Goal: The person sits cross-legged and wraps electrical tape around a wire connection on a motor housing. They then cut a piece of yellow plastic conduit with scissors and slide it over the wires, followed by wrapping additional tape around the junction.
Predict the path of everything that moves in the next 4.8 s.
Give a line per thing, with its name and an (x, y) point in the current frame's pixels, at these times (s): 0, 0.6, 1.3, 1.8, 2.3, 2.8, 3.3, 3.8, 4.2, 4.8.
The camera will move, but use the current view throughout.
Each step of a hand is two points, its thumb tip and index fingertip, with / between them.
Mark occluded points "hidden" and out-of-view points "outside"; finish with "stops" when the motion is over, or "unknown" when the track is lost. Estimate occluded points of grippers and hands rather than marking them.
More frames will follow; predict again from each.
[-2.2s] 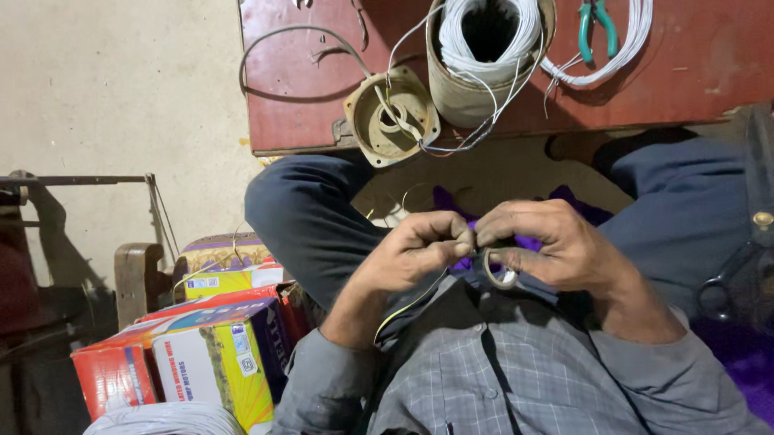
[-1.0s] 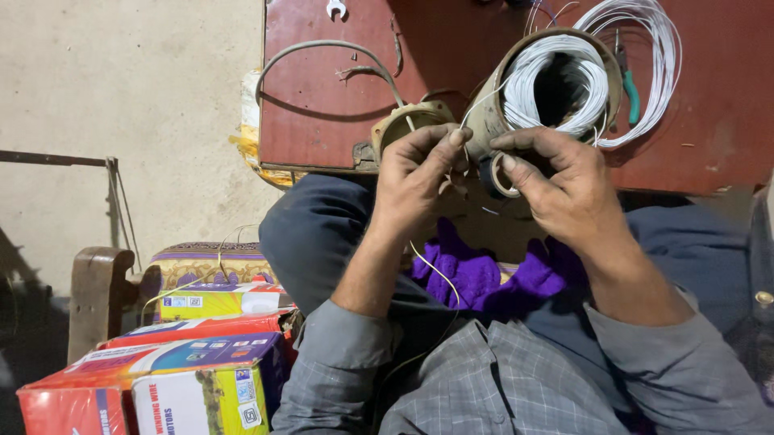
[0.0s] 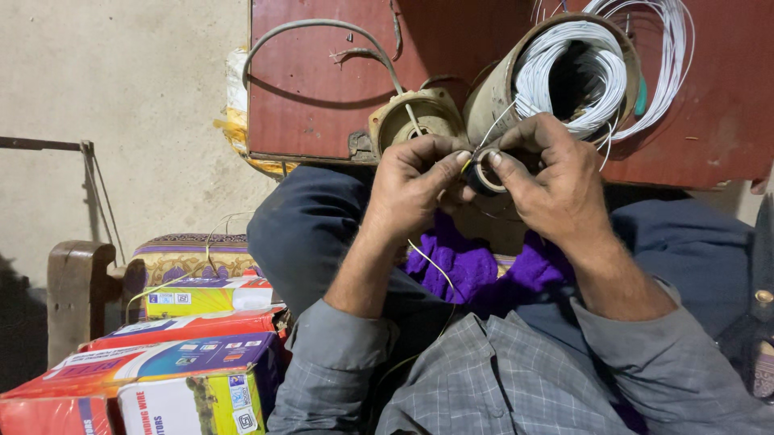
black electrical tape roll: (486, 173) (488, 179) (514, 174) (510, 176) (506, 182) (532, 124) (546, 178) (553, 165) (519, 114) (535, 150)
spliced yellow and white wire: (472, 155) (469, 162) (493, 158) (492, 151) (494, 159) (544, 144) (540, 154) (554, 136) (542, 135) (516, 137)
left hand: (461, 156)/(468, 155) (455, 161)/(462, 164) (472, 148)/(483, 157) (478, 151)/(483, 161) (476, 177)/(490, 175) (520, 171)/(516, 175) (527, 161)/(521, 182) (529, 152)/(532, 142) (524, 162)/(520, 162) (504, 150)/(503, 164)
right hand: (497, 157)/(506, 146) (490, 212)/(491, 189) (525, 204)/(522, 186) (515, 216)/(513, 187) (536, 213)/(524, 184) (522, 132)/(556, 114) (552, 164)/(528, 143) (589, 141)/(552, 149) (524, 140)/(547, 123) (542, 136)/(535, 116)

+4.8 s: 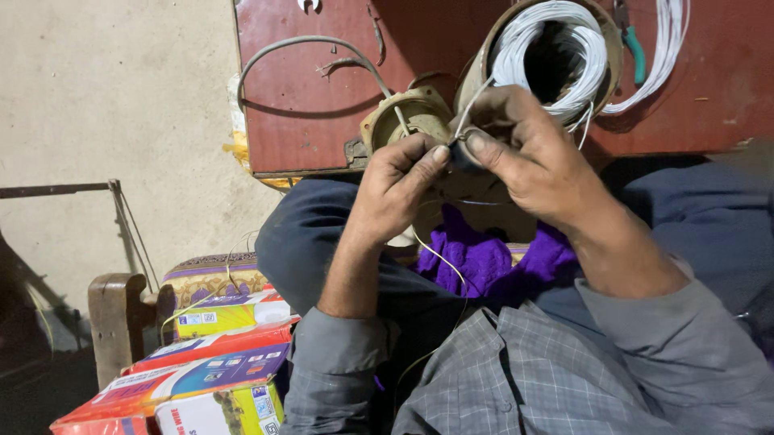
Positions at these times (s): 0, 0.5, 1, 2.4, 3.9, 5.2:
black electrical tape roll: (469, 152) (484, 155) (446, 110) (464, 117) (443, 127) (462, 141)
spliced yellow and white wire: (452, 141) (467, 132) (463, 137) (470, 116) (449, 127) (460, 129)
left hand: (443, 154)/(449, 167) (453, 151)/(457, 138) (455, 153)/(451, 158) (455, 129)/(458, 154) (432, 125)/(438, 154) (435, 125)/(440, 163)
right hand: (472, 139)/(466, 120) (517, 141)/(487, 138) (450, 131)/(461, 136) (487, 138)/(493, 107) (459, 161)/(464, 128) (487, 115)/(474, 132)

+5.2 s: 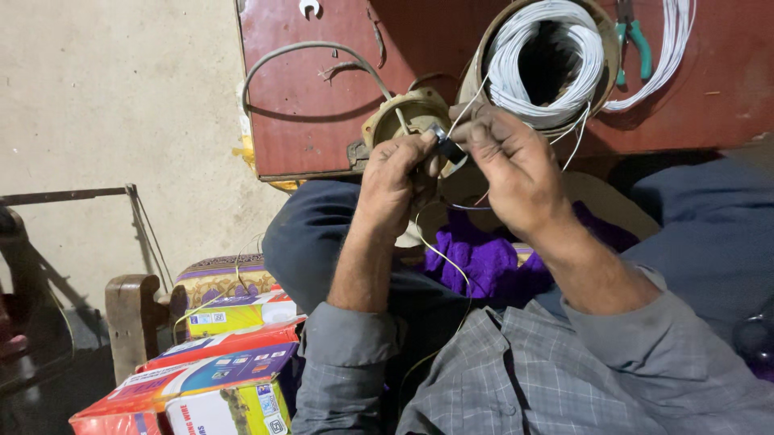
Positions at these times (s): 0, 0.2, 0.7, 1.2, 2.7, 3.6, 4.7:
black electrical tape roll: (449, 147) (443, 141) (453, 159) (470, 163) (470, 134) (511, 129) (518, 158)
spliced yellow and white wire: (446, 137) (446, 134) (449, 139) (454, 142) (462, 155) (493, 151) (487, 153)
left hand: (422, 132)/(429, 169) (421, 132)/(425, 171) (430, 135)/(427, 173) (441, 148)/(445, 170) (457, 153)/(457, 149) (555, 231)/(548, 181) (499, 166)/(489, 128)
right hand: (471, 123)/(460, 139) (478, 137)/(463, 128) (458, 157)/(436, 129) (466, 147)/(447, 148) (492, 176)/(471, 137) (493, 116)/(509, 94) (508, 134)/(491, 130)

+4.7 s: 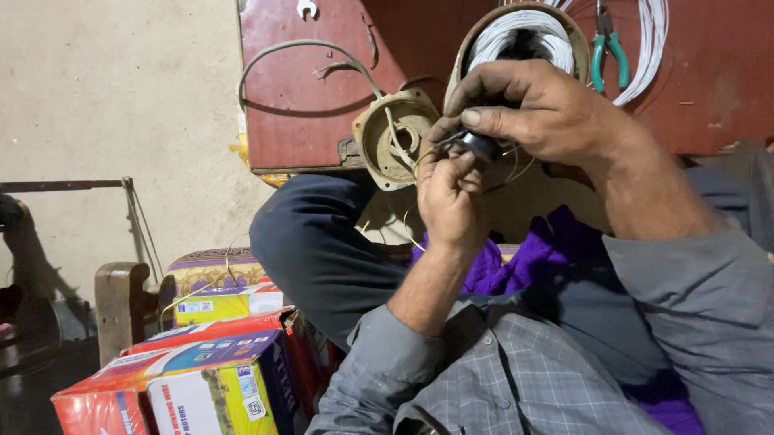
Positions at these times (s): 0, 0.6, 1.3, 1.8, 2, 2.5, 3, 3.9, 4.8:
black electrical tape roll: (480, 145) (466, 163) (433, 123) (459, 159) (470, 172) (434, 163) (452, 147) (440, 183) (467, 189)
spliced yellow and white wire: (450, 139) (456, 139) (440, 153) (444, 156) (449, 157) (460, 164) (439, 165) (464, 168) (453, 180)
left hand: (462, 152)/(453, 116) (467, 164)/(480, 153) (437, 178)/(418, 127) (454, 177)/(443, 134) (459, 162)/(467, 146) (428, 169)/(461, 181) (411, 180)/(417, 133) (434, 177)/(464, 186) (462, 192)/(476, 164)
right hand: (466, 119)/(452, 116) (475, 129)/(461, 122) (448, 144)/(465, 131) (464, 154)/(449, 136) (468, 151)/(454, 138) (469, 168)/(461, 149) (441, 152)/(470, 146) (480, 176)/(466, 161) (471, 177)/(456, 164)

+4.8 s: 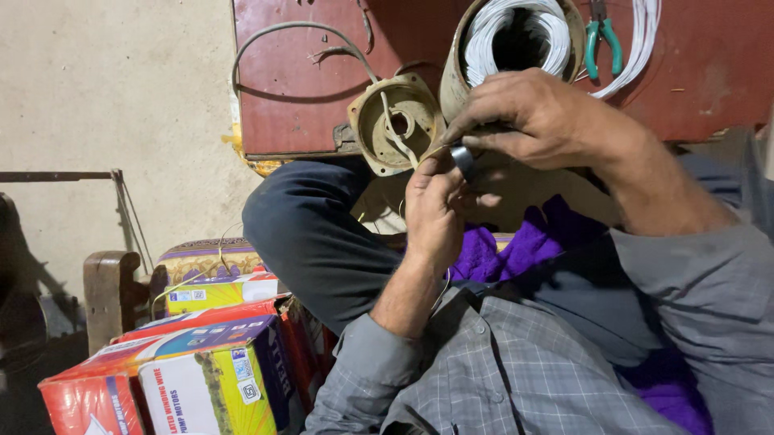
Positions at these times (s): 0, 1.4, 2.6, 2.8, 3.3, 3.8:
black electrical tape roll: (462, 161) (452, 167) (447, 138) (446, 155) (453, 172) (433, 147)
spliced yellow and white wire: (447, 146) (442, 148) (435, 157) (431, 152) (440, 151) (450, 140)
left hand: (457, 162)/(470, 136) (436, 175)/(460, 147) (403, 164)/(427, 126) (424, 163)/(436, 127) (433, 178)/(460, 159) (439, 168)/(408, 139)
right hand: (466, 143)/(450, 130) (462, 151)/(448, 137) (435, 150)/(461, 136) (438, 152)/(454, 132) (455, 155)/(448, 140) (455, 147)/(458, 128)

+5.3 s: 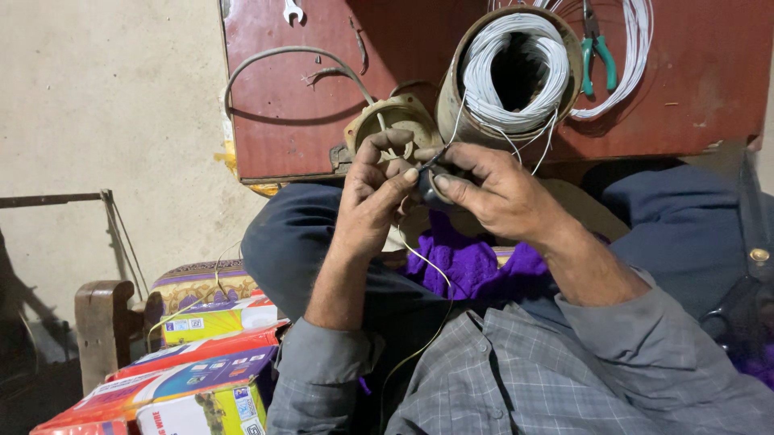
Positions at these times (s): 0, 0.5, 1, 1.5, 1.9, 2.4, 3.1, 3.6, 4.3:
black electrical tape roll: (438, 187) (456, 179) (439, 143) (445, 166) (445, 170) (432, 128) (471, 153) (428, 107) (472, 142)
spliced yellow and white wire: (433, 160) (445, 154) (445, 128) (420, 145) (436, 140) (456, 135) (451, 126) (459, 112) (459, 111)
left hand: (412, 172)/(406, 137) (421, 177)/(431, 159) (430, 179)/(425, 184) (404, 164)/(413, 165) (409, 167)/(415, 160) (442, 166)/(427, 176) (432, 144)/(432, 129) (437, 153)/(440, 133) (441, 129)/(442, 112)
right hand: (439, 181)/(420, 164) (468, 156)/(444, 165) (426, 149)/(446, 144) (443, 160)/(438, 139) (466, 150)/(442, 138) (435, 134)/(450, 151) (470, 123)/(454, 131) (437, 115)/(428, 95) (477, 117)/(458, 119)

